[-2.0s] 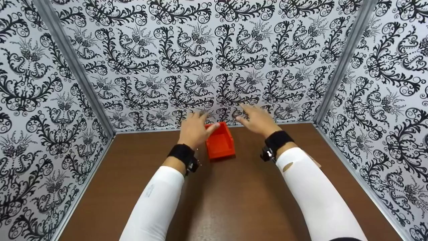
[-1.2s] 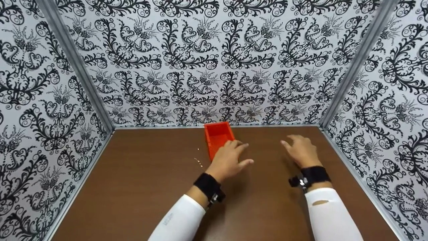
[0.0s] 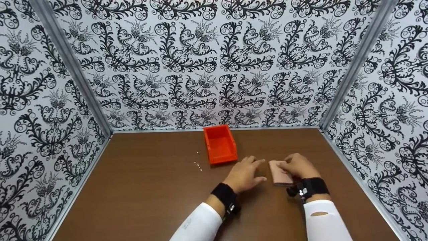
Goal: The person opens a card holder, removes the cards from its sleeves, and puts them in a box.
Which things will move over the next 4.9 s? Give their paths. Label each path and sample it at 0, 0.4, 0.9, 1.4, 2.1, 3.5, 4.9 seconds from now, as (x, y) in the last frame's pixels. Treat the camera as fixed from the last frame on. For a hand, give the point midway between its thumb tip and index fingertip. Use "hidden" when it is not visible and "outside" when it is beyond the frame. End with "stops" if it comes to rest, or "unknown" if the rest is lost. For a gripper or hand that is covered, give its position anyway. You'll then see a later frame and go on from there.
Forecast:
pink card holder: (282, 173) (255, 182) (232, 189) (225, 192) (225, 194) (226, 186) (227, 182)
left hand: (267, 171) (248, 183) (226, 192) (219, 199) (220, 200) (222, 193) (228, 176)
right hand: (283, 166) (258, 176) (240, 182) (234, 185) (228, 191) (233, 183) (238, 175)

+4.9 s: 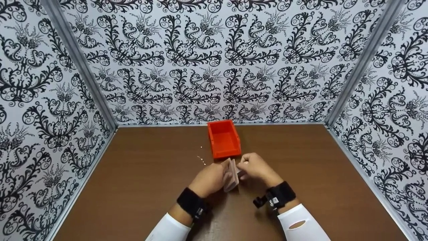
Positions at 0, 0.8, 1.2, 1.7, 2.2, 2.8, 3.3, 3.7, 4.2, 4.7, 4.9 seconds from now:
pink card holder: (231, 175) (227, 175) (230, 177) (231, 177) (229, 178) (226, 178) (230, 183) (234, 186) (236, 191) (237, 189) (237, 187)
black VIP card: hidden hidden hidden hidden (237, 178) (235, 178) (235, 189) (236, 194) (236, 198) (233, 193) (232, 190)
left hand: (232, 170) (223, 170) (219, 176) (225, 171) (229, 169) (221, 172) (222, 184) (228, 197) stops
right hand: (242, 170) (239, 168) (251, 175) (254, 177) (251, 176) (240, 175) (245, 187) (245, 184) (241, 184) (247, 183) (248, 181)

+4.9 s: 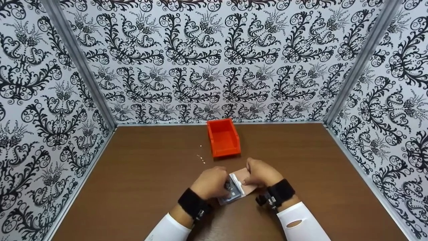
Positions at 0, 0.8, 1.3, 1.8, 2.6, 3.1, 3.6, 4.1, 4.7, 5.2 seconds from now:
pink card holder: (237, 185) (235, 180) (234, 179) (235, 179) (234, 182) (233, 182) (233, 178) stops
black VIP card: (231, 188) (227, 181) (225, 179) (226, 178) (228, 177) (231, 175) (238, 164) (232, 150) (223, 136) (220, 138)
left hand: (229, 194) (223, 190) (221, 186) (221, 183) (223, 183) (222, 184) stops
right hand: (247, 179) (244, 180) (242, 177) (237, 174) (235, 174) (236, 176) (244, 165) (238, 151) (229, 139) (226, 141)

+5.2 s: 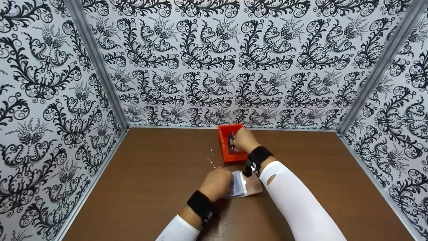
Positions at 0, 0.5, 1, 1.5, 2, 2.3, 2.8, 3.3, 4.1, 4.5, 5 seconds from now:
right hand: (237, 146) (235, 148) (240, 148) (243, 162) (247, 177) (251, 182) (250, 184) (251, 183) (242, 187) (243, 188) (249, 182)

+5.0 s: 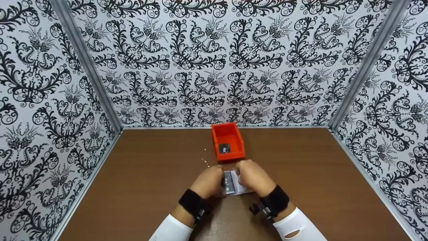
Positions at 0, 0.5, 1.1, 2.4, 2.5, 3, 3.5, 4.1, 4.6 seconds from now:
black VIP card: (228, 183) (228, 183) (228, 183) (230, 182) (231, 182) (232, 182) (233, 180) (234, 180) (238, 178)
right hand: (242, 179) (252, 181) (246, 182) (239, 180) (239, 179) (237, 179) (239, 178) (236, 179) (242, 177)

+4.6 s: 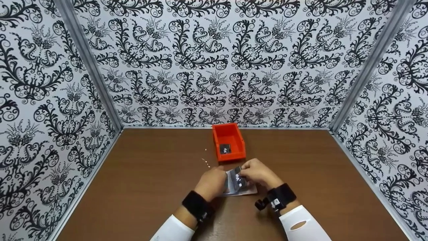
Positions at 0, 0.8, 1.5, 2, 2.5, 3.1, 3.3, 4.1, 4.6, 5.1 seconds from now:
black VIP card: (239, 179) (235, 147) (227, 139) (224, 144) (223, 148) stops
right hand: (242, 178) (240, 148) (230, 142) (230, 145) (229, 146) (236, 158) (239, 168) (242, 183) stops

